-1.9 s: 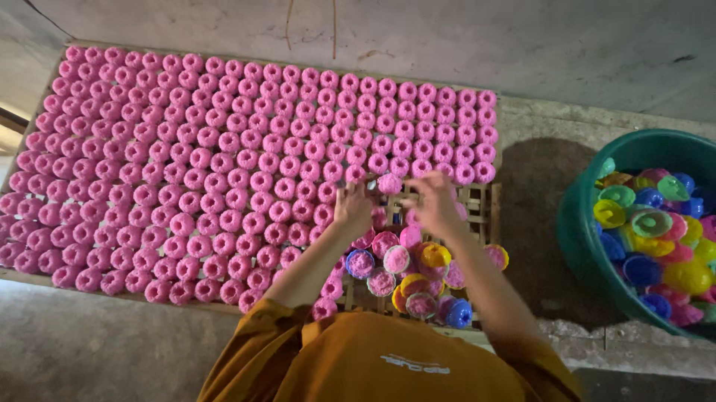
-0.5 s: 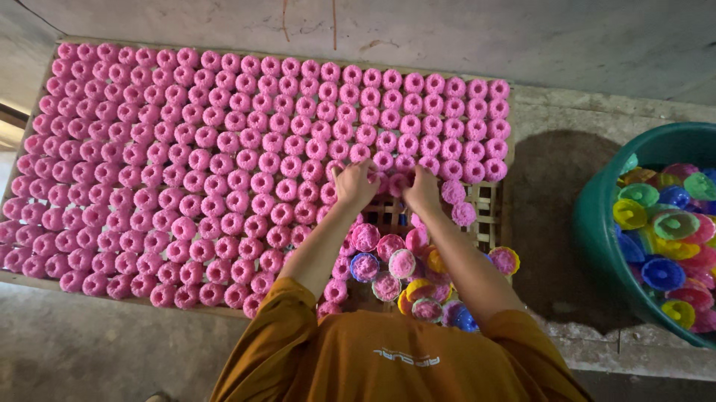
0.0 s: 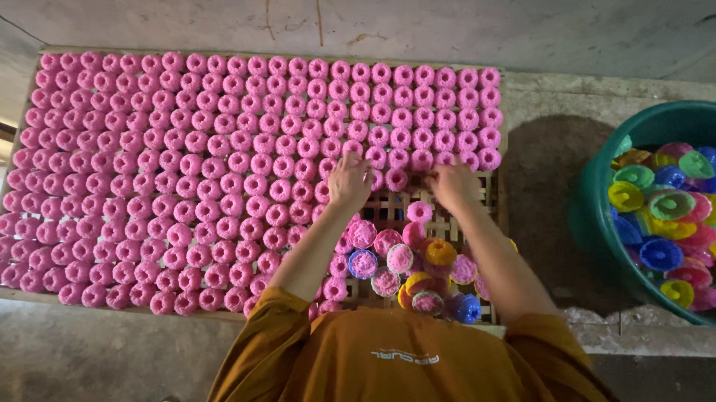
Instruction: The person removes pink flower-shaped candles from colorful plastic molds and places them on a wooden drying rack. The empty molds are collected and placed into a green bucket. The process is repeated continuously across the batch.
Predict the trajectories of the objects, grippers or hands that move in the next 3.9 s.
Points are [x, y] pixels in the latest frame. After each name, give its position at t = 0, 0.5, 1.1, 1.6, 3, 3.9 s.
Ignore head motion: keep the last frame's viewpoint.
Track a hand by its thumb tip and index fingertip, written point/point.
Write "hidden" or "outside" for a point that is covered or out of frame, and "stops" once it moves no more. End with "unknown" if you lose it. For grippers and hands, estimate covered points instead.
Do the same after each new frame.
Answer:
pink flower candle: [461, 204] [461, 204] [471, 189] [445, 185] stops
left hand: [372, 175]/[372, 167] [395, 190]/[399, 177] [421, 210]/[422, 200] [406, 208]/[409, 200] [389, 255]/[388, 243] [412, 233]/[412, 211]
right hand: [425, 182]/[435, 176] [415, 171]/[422, 166] [465, 195]/[479, 181] [447, 185]/[456, 178] [439, 250]/[429, 235] [541, 220]/[545, 213]

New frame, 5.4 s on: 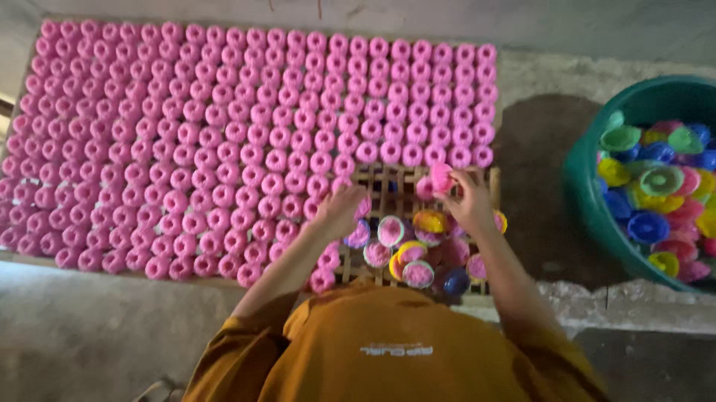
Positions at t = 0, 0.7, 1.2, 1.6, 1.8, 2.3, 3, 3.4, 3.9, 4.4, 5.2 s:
pink plastic mold: hidden [361, 210] [400, 217] [488, 181] [500, 181] [510, 183] [680, 188] [680, 188] [680, 188] hidden hidden
green plastic mold: hidden [381, 222] [381, 222] [384, 212] [385, 216] [399, 199] [453, 174] [441, 154] [714, 132] stops
blue plastic mold: hidden [397, 222] [397, 222] [397, 222] [397, 222] [397, 222] hidden hidden [427, 193] [436, 174] hidden
yellow plastic mold: [430, 222] [430, 222] [430, 222] [430, 222] [430, 222] [430, 222] [430, 222] [430, 222] [430, 222] [430, 222] [463, 174]
blue plastic mold: [357, 233] [357, 233] [357, 233] [357, 233] [357, 233] [357, 233] [357, 233] [357, 233] [357, 233] [367, 219] [376, 197]
left hand: [351, 216]/[366, 188] [363, 206]/[358, 194] [403, 200]/[411, 200] [399, 225]/[397, 188] [388, 232]/[392, 198] [403, 220]/[400, 182] [434, 198]/[429, 151] [395, 234]/[397, 201] [428, 214]/[430, 170] [373, 233]/[375, 203] [371, 204]/[369, 180]
right hand: [436, 195]/[450, 174] [411, 215]/[410, 201] [419, 216]/[411, 212] [465, 197]/[483, 185] [485, 194]/[507, 189] [490, 193]/[510, 185] [444, 190]/[459, 173] [426, 174]/[448, 154] [441, 201]/[440, 189] [424, 189]/[449, 173] [459, 189]/[472, 177]

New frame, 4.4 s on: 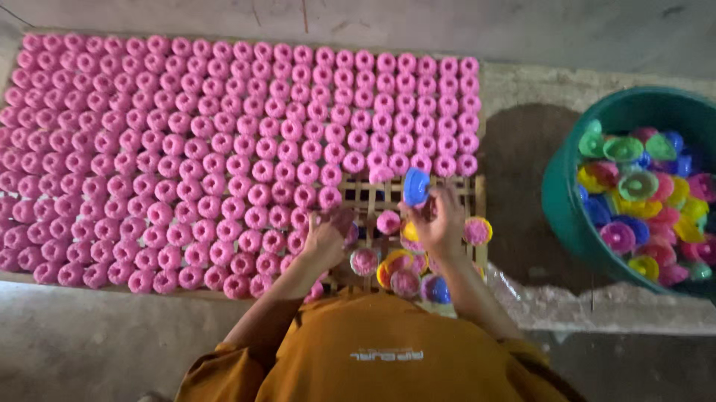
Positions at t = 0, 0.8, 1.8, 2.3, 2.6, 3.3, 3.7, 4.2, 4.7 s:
yellow plastic mold: [411, 231] [444, 186] hidden hidden hidden hidden hidden hidden hidden
blue plastic mold: [349, 232] [357, 210] [386, 210] hidden hidden hidden hidden hidden hidden
yellow plastic mold: hidden [415, 227] [415, 227] [409, 236] [434, 215] [644, 185] [667, 210] hidden hidden
pale green plastic mold: hidden [404, 233] [404, 233] [400, 237] [399, 239] [389, 251] [385, 231] [439, 205] [558, 180]
left hand: [355, 246]/[357, 216] [353, 217]/[351, 192] [391, 230]/[386, 192] [381, 266]/[391, 232] [383, 269]/[386, 225] [387, 267]/[376, 247] [379, 222]/[381, 215] [365, 204]/[372, 199] [352, 207]/[363, 185]
right hand: [403, 203]/[426, 186] [438, 202]/[451, 190] [569, 210]/[598, 204] [411, 240]/[419, 230] [427, 232]/[438, 211] [617, 201]/[694, 203] [417, 230]/[413, 222] [423, 223]/[447, 202] [529, 190]/[572, 186]

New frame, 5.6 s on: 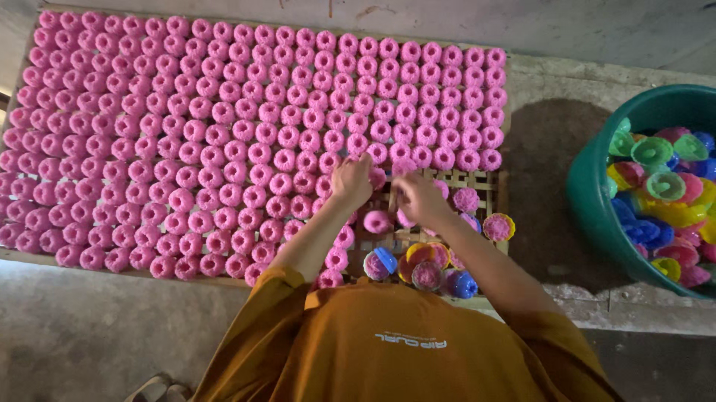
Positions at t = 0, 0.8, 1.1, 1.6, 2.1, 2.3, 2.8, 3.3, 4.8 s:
pink flower candle: [465, 200] [465, 200] [465, 200] [466, 200] [467, 199] [467, 199] [453, 184] stops
left hand: [375, 179]/[368, 168] [375, 167]/[368, 159] [375, 168]/[375, 164] [397, 188]/[403, 177] [401, 188]/[409, 178] [419, 214]/[434, 196] [426, 190]/[423, 177] [437, 184]/[434, 167] [398, 211]/[400, 197]
right hand: [395, 198]/[390, 184] [405, 167]/[412, 156] [406, 171]/[408, 158] [442, 183]/[449, 172] [443, 184]/[450, 172] [475, 195]/[477, 187] [457, 179]/[467, 172] [464, 172]/[470, 165] [506, 187]/[518, 176]

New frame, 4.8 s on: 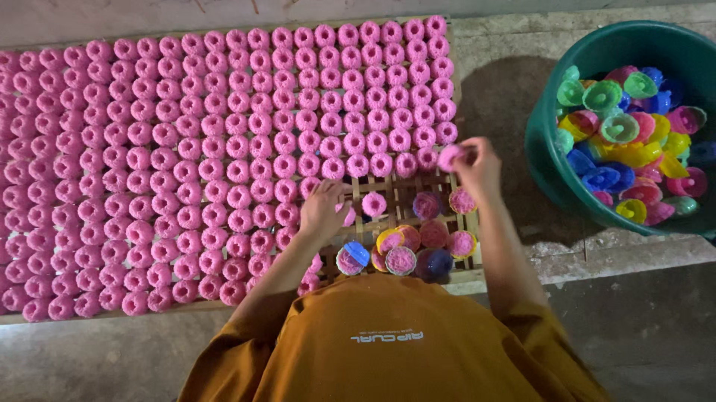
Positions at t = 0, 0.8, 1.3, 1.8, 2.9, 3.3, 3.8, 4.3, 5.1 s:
blue plastic mold: [426, 204] [426, 204] [426, 204] hidden [515, 156] [581, 120] stops
yellow plastic mold: hidden hidden hidden hidden [373, 213] [408, 210] [455, 189] hidden hidden
left hand: [349, 203]/[348, 189] [339, 214]/[333, 202] [330, 196]/[317, 189] [328, 204]/[321, 183] [375, 217]/[371, 209] [401, 196]/[406, 195] [391, 196]/[388, 190] [411, 208]/[407, 186] [394, 192]/[388, 179]
right hand: [455, 159]/[464, 146] [402, 174]/[401, 166] [360, 188]/[366, 177] [404, 197]/[397, 183] [487, 174]/[537, 157] [425, 209]/[418, 205] [444, 206]/[466, 190] [448, 188]/[447, 178] [427, 187]/[436, 179]

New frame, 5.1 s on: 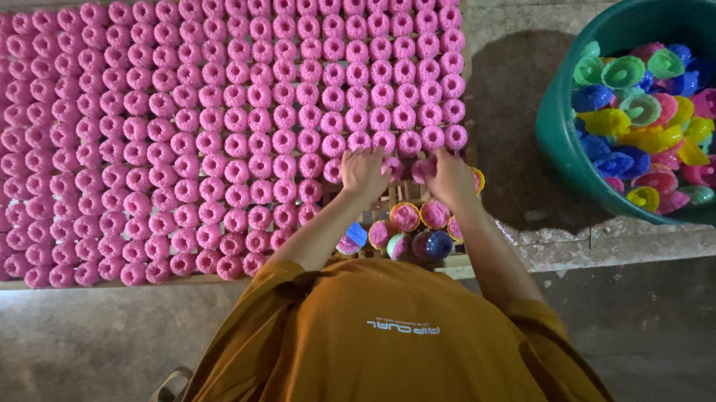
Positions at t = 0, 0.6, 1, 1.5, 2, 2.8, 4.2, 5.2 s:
pink flower candle: [423, 170] [407, 168] stops
pink flower candle: hidden hidden hidden hidden [450, 162] [434, 165] stops
yellow plastic mold: [477, 180] [477, 180] [468, 181] [472, 158] [624, 130] [611, 122] stops
yellow plastic mold: [405, 217] [405, 217] [405, 217] [405, 217] [405, 217] [403, 215] [482, 166] [389, 202]
left hand: [390, 170]/[384, 157] [382, 167]/[375, 155] [384, 164]/[380, 155] [390, 170]/[393, 162] [397, 196]/[399, 188] [403, 211]/[396, 201] [411, 162]/[418, 161] [403, 182]/[408, 174]
right hand: [425, 167]/[434, 159] [410, 161]/[417, 155] [474, 165]/[483, 159] [463, 176]/[483, 161] [603, 139]/[631, 132] [436, 157]/[445, 149] [468, 179]/[494, 169] [461, 175]/[472, 162]

